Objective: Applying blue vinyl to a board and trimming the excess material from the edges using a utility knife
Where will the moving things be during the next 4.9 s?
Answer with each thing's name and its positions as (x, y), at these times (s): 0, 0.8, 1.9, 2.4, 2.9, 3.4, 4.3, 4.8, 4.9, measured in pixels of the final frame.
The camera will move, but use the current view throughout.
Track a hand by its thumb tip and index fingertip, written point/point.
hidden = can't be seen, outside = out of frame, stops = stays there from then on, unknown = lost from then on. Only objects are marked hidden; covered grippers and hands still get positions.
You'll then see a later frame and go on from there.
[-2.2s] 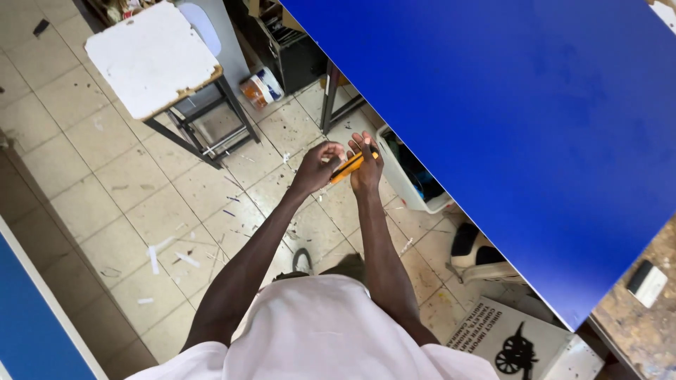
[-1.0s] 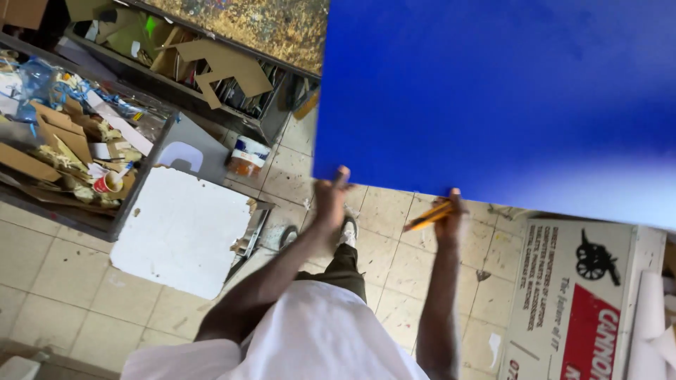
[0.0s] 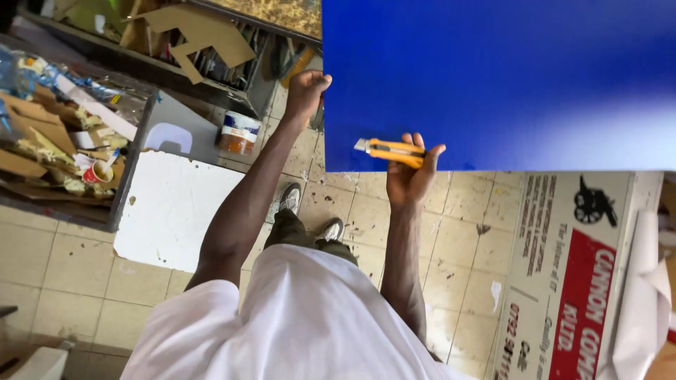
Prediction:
large blue vinyl-covered board: (502, 74) (505, 112) stops
orange utility knife: (395, 152) (390, 124) (341, 33) (349, 29) (347, 38) (343, 39) (344, 31) (388, 87) (398, 113)
left hand: (331, 77)/(330, 84) (343, 116)/(344, 117) (337, 63)/(333, 53) (335, 57)/(334, 52) (336, 56)/(336, 56) (338, 59)/(338, 57) (340, 56)/(343, 60) (357, 97)/(351, 102) (362, 116)/(355, 123)
right hand: (442, 148)/(417, 138) (419, 129)/(407, 121) (332, 36)/(338, 24) (339, 33)/(347, 20) (338, 40)/(343, 28) (334, 43)/(338, 26) (336, 35)/(340, 20) (405, 88)/(405, 80) (416, 112)/(413, 106)

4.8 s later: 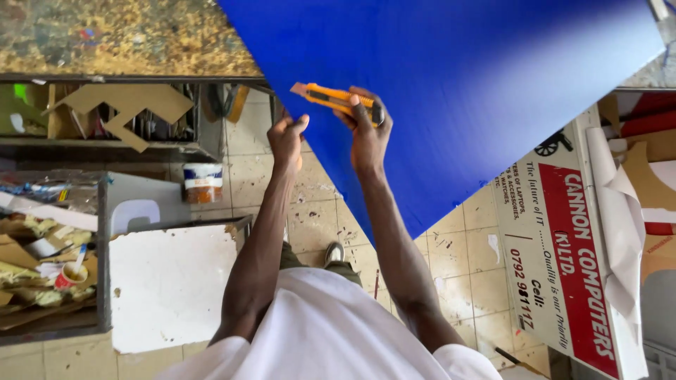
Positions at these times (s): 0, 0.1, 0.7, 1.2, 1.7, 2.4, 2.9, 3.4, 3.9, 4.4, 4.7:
orange utility knife: (338, 101) (355, 121) (384, 166) (362, 171) (360, 176) (364, 176) (380, 200) (400, 227) (424, 257) (430, 273) (435, 274)
short blue vinyl strip: hidden hidden hidden hidden hidden hidden (347, 181) (363, 201) (347, 196) (359, 216) (366, 228)
left hand: (311, 115)/(307, 121) (322, 131)/(317, 140) (345, 164)/(335, 164) (345, 166)/(339, 166) (347, 167)/(342, 167) (345, 174)/(343, 172) (342, 180)/(345, 181) (360, 189)/(358, 190) (347, 192)/(350, 194) (371, 238)/(387, 237) (382, 230)/(397, 231)
right hand: (354, 97)/(351, 90) (372, 115)/(367, 109) (389, 163)/(387, 152) (357, 175)/(352, 165) (357, 177)/(348, 172) (363, 177)/(361, 169) (377, 203)/(375, 194) (398, 230)/(395, 222) (423, 261)/(420, 250) (426, 277)/(426, 267) (429, 278)/(428, 270)

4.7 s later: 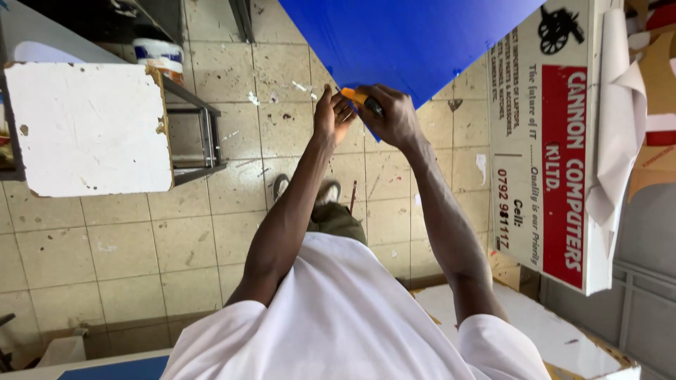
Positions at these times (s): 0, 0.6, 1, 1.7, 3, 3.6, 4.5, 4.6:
orange utility knife: (361, 99) (381, 119) (411, 162) (424, 168) outside outside outside outside
short blue vinyl strip: (302, 69) (319, 101) (319, 104) (318, 108) hidden outside hidden hidden
left hand: (326, 82)/(346, 88) (311, 88)/(310, 81) (303, 85)/(302, 80) (303, 120)/(315, 100) outside outside outside outside
right hand: (356, 105)/(352, 91) (377, 123)/(374, 109) (408, 165)/(405, 153) (425, 169)/(421, 158) outside outside outside outside

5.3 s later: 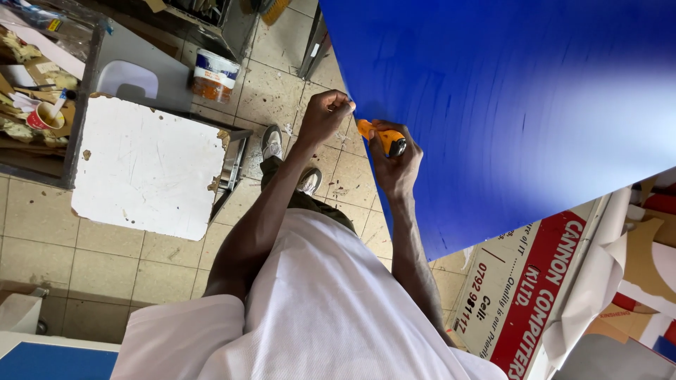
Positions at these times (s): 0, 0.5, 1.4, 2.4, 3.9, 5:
orange utility knife: (381, 136) (378, 112) (354, 32) outside outside outside
long blue vinyl strip: hidden hidden (353, 95) (331, 36) (330, 43) (331, 46)
left hand: (354, 104)/(355, 105) (346, 98)/(347, 95) (342, 75)/(341, 77) outside/(320, 19) outside/(316, 14) outside/(323, 7)
right hand: (373, 129)/(378, 129) (370, 103)/(373, 103) (346, 24)/(348, 26) outside outside outside

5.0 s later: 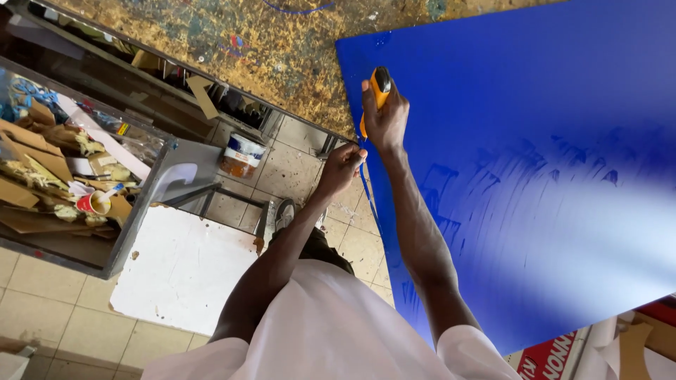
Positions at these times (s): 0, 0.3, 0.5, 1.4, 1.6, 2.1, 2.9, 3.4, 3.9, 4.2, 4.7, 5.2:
large blue vinyl-covered board: (533, 174) (533, 174) (533, 174) (497, 205) (473, 201) (454, 190) (512, 194) stops
orange utility knife: (374, 101) (373, 97) (375, 98) (470, 291) (481, 352) (454, 374) outside (414, 224) (423, 203) (403, 204) (401, 209) (392, 193)
long blue vinyl strip: (364, 182) (364, 182) (368, 185) (377, 235) (364, 200) hidden hidden (374, 194) (374, 203) (374, 227) (368, 223) (369, 229)
left hand: (365, 151)/(363, 160) (363, 150)/(362, 160) (365, 149)/(365, 159) (387, 210)/(384, 210) (391, 258)/(386, 248) (406, 291)/(398, 273) (372, 240)/(359, 227) (372, 162)/(362, 154) (384, 176)/(382, 177) (384, 202)/(382, 204) (363, 198)/(371, 204) (364, 199)/(372, 208)
right hand: (366, 83)/(367, 95) (364, 79)/(365, 92) (367, 78)/(366, 92) (491, 284)/(483, 283) (500, 344)/(491, 338) (459, 361)/(460, 358) outside/(555, 371) (411, 219)/(407, 208) (422, 194)/(413, 187) (395, 194)/(392, 192) (388, 203)/(387, 199) (381, 187)/(382, 187)

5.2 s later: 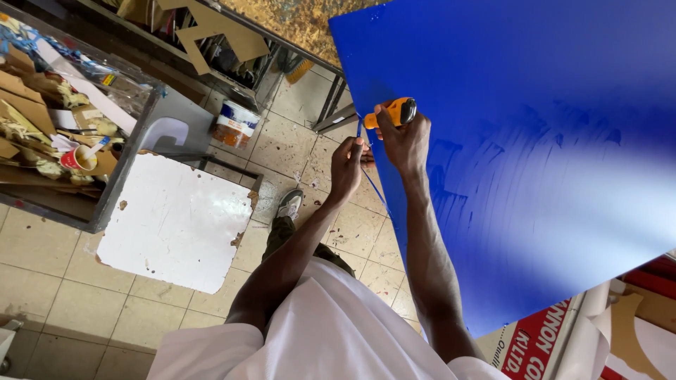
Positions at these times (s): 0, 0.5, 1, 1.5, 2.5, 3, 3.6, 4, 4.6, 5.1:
orange utility knife: (390, 114) (387, 109) (382, 89) (374, 54) (371, 29) (366, 16) (354, 0) (355, 1) outside (371, 128)
long blue vinyl strip: (365, 172) (364, 168) (361, 162) (355, 155) (354, 143) (353, 140) (354, 139) (356, 139) (350, 130) (327, 140)
left hand: (360, 137)/(368, 149) (361, 139)/(369, 152) (359, 140)/(367, 153) (342, 105)/(333, 100) (352, 96)/(352, 101) (351, 97)/(351, 103) (352, 96)/(353, 102) (344, 71)/(345, 81) (344, 79)/(345, 89) (302, 105)/(306, 107)
right hand: (379, 106)/(380, 110) (376, 104)/(378, 108) (368, 81)/(372, 86) (362, 44)/(366, 55) (359, 18)/(362, 37) (355, 6)/(358, 26) outside/(349, 6) outside/(354, 10) outside (365, 109)/(360, 110)

